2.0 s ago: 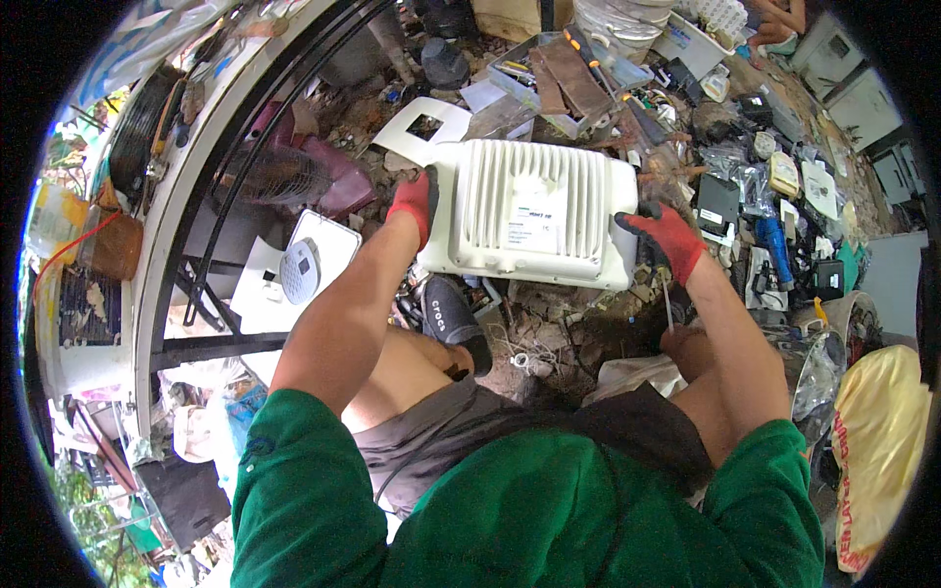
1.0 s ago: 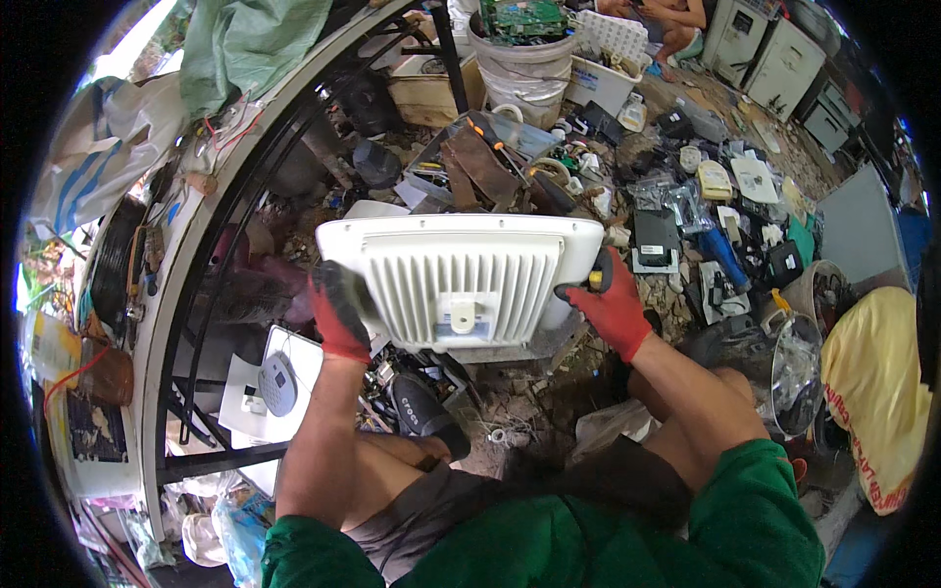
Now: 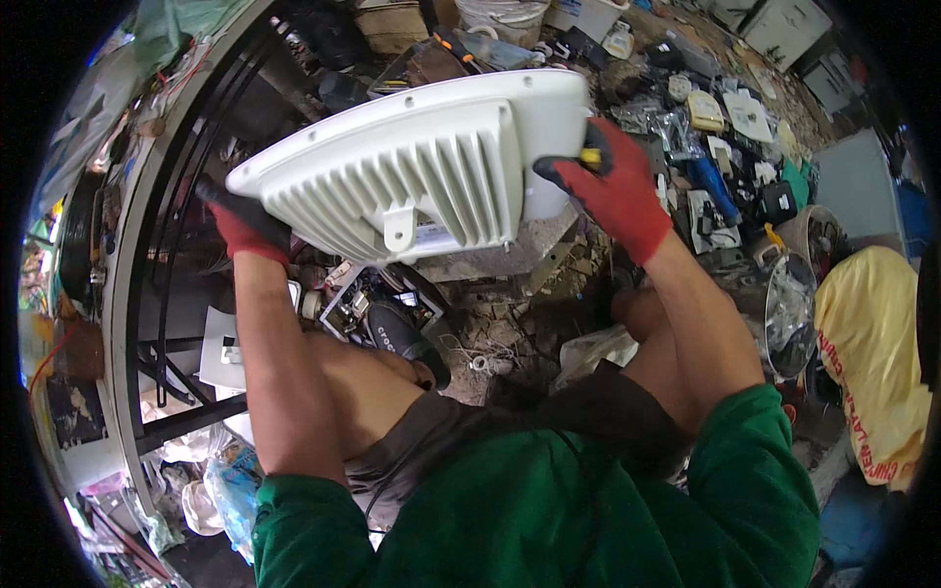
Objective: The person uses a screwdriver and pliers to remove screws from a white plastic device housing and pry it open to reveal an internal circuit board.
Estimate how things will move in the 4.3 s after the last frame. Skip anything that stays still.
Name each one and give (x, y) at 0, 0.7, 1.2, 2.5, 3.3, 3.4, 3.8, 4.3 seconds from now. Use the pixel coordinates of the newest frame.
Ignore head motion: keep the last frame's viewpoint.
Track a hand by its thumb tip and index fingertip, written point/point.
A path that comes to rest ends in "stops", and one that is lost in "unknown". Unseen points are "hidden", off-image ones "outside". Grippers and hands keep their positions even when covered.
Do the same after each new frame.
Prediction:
white finned device housing with yellow circuit board: (415, 173) (445, 241) (452, 236) (442, 240) stops
yellow and black screwdriver: (591, 156) (598, 239) (579, 128) (547, 175) (541, 181) (542, 185) (537, 184) (551, 171)
left hand: (203, 182)/(257, 155) (346, 198)/(330, 202) (461, 195)/(460, 163) (518, 213)/(514, 197) (528, 217)/(518, 198) (534, 219)/(519, 200) (539, 220)/(525, 196) (530, 209)/(524, 196)
right hand: (554, 166)/(563, 132) (545, 177)/(559, 174) (567, 135)/(557, 108) (541, 191)/(523, 164) (556, 199)/(535, 160) (555, 201)/(535, 162) (550, 202)/(525, 160) (567, 181)/(541, 145)

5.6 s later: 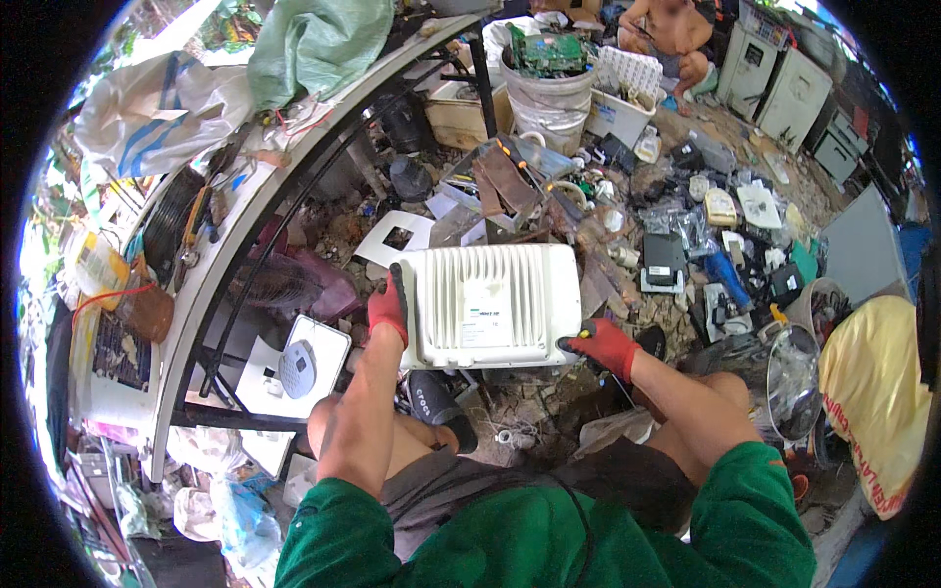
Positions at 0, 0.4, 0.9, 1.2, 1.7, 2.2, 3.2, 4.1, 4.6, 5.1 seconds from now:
white finned device housing with yellow circuit board: (488, 306) (486, 291) (487, 289) (509, 271) (506, 257) (494, 290) (483, 268) (506, 267) (494, 276) (487, 276)
white plastic cover: hidden (491, 267) (493, 265) (515, 240) (517, 221) (508, 226) (494, 237) (513, 240) (501, 255) (495, 254)
yellow and black screwdriver: (588, 338) (590, 324) (606, 308) (616, 296) (691, 215) (534, 171) (264, 164) stops
left hand: (386, 270)/(399, 283) (356, 240)/(387, 229) (399, 219)/(397, 217) (409, 200)/(408, 202) (436, 194)/(409, 195) (441, 201)/(431, 195) (426, 212)/(406, 208) (430, 214)/(390, 198) (426, 216)/(388, 200) (394, 221)/(380, 221)
right hand: (567, 346)/(571, 336) (573, 326)/(586, 302) (574, 330)/(594, 312) (596, 316)/(595, 286) (690, 229)/(679, 189) (260, 216)/(226, 204) (685, 398)/(692, 371) (590, 302)/(602, 261) (566, 305)/(558, 271) (529, 279)/(510, 258)

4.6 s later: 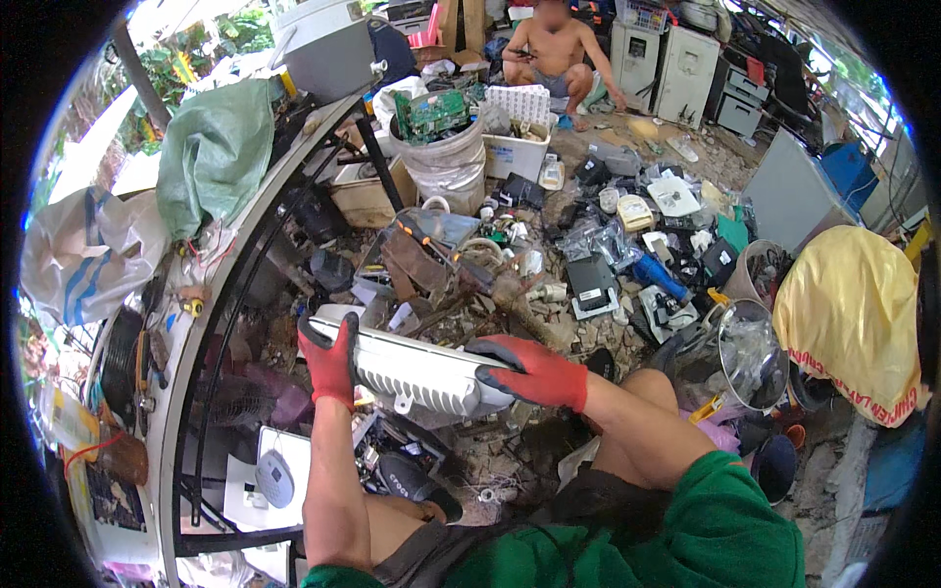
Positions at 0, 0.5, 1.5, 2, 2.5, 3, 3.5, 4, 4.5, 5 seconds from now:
white finned device housing with yellow circuit board: (415, 370) (410, 371) (408, 398) (410, 397) (411, 406) (422, 406) (411, 400) (421, 401) (392, 399) (380, 401)
white plastic cover: (421, 344) (410, 345) (440, 331) (434, 217) (399, 254) (380, 246) (346, 247) (239, 411) outside outside
left hand: (345, 321)/(308, 312) (318, 332)/(306, 333) (319, 347)/(312, 342) (303, 336)/(308, 323) (291, 360)/(312, 321) (328, 346)/(319, 329) (312, 343)/(321, 339) (198, 505)/(200, 480) outside outside
right hand: (490, 377)/(475, 347) (448, 364)/(428, 346) (504, 333)/(494, 304) (516, 273)/(512, 253) (463, 331)/(468, 306) (457, 336)/(460, 297) (462, 402)/(461, 350) (466, 388)/(450, 368) (462, 385)/(451, 365) (455, 397)/(446, 377)

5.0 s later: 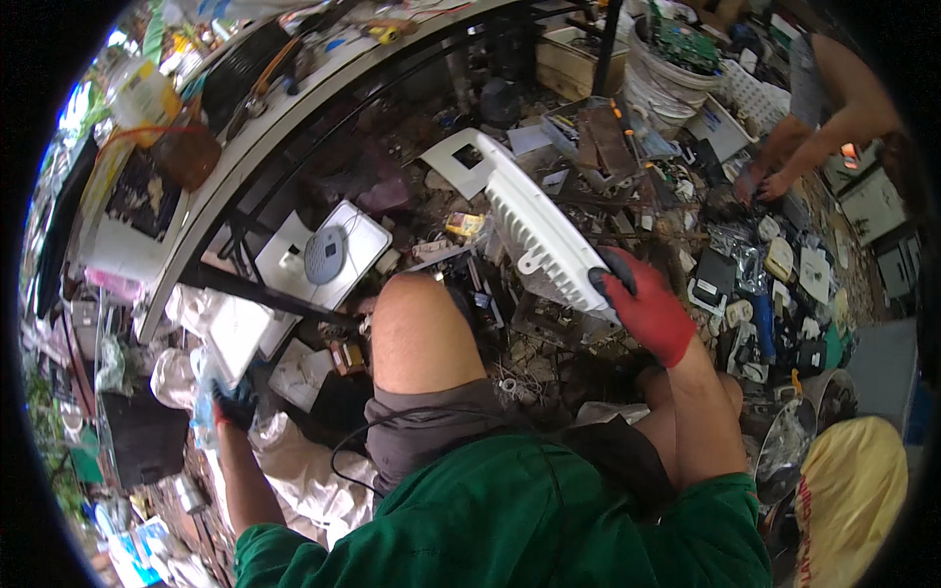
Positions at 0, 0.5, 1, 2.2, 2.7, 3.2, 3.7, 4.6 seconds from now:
white finned device housing with yellow circuit board: (541, 232) (542, 257) (538, 291) (585, 262) (595, 270) (590, 267) (569, 264) (584, 268)
white plastic cover: (235, 335) (301, 306) stops
black rubber gasket: hidden (551, 259) (518, 338) (641, 295) (632, 311) (628, 310) (586, 314) (590, 317)
left hand: (230, 368)/(249, 367) (440, 199)/(458, 198) (453, 259)/(470, 247) (557, 168)/(564, 173) (581, 207)/(580, 186) (519, 258)/(502, 233) (507, 225)/(505, 200) (525, 215)/(530, 198)
right hand: (612, 279)/(610, 257) (574, 323)/(580, 294) (526, 385)/(528, 345) (614, 304)/(627, 305) (619, 323)/(631, 329) (677, 254)/(699, 242) (671, 277)/(688, 275) (645, 286)/(659, 275)

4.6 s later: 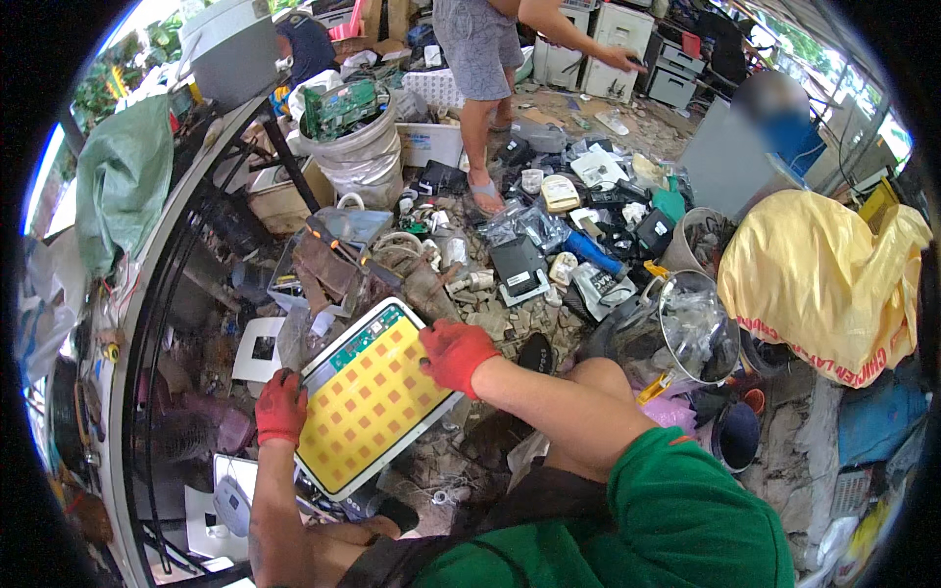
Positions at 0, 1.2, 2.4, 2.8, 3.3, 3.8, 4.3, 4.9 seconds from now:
black rubber gasket: (404, 437) (373, 455) (372, 454) (331, 443) (188, 477) outside hidden hidden
left hand: (303, 396)/(296, 379) (279, 382)/(285, 383) (322, 381)/(328, 355) (435, 426)/(447, 409) (215, 530)/(219, 522) outside (320, 381)/(300, 351) (353, 389)/(326, 348)
right hand: (427, 367)/(432, 345) (422, 407)/(413, 375) (436, 267)/(412, 264) (429, 285)/(406, 279) (406, 337)/(394, 326) (440, 278)/(427, 272) (440, 303)/(440, 274) (377, 257)/(384, 236)

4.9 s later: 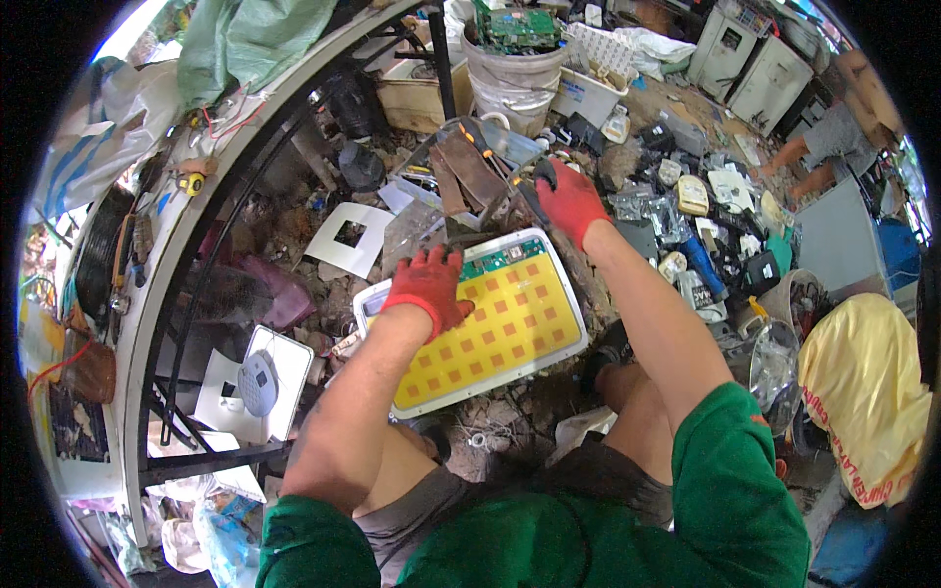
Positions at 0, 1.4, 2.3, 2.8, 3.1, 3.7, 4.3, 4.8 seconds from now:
orange and black screwdriver: (472, 138) (556, 171) (578, 231) (608, 217) (582, 220) (581, 227) (576, 267) hidden
left hand: (465, 307)/(449, 254) (460, 242)/(465, 222) (511, 280)/(511, 259) (343, 285)/(346, 261) (352, 284)/(355, 264) (356, 307)/(349, 282) (445, 352)/(433, 289) (457, 345)/(432, 282)
right hand: (535, 184)/(546, 167) (568, 205)/(564, 167) (568, 256)/(568, 187) (624, 211)/(642, 168) (609, 209)/(622, 165) (603, 209)/(613, 173) (580, 287)/(567, 260) (555, 317)/(551, 248)

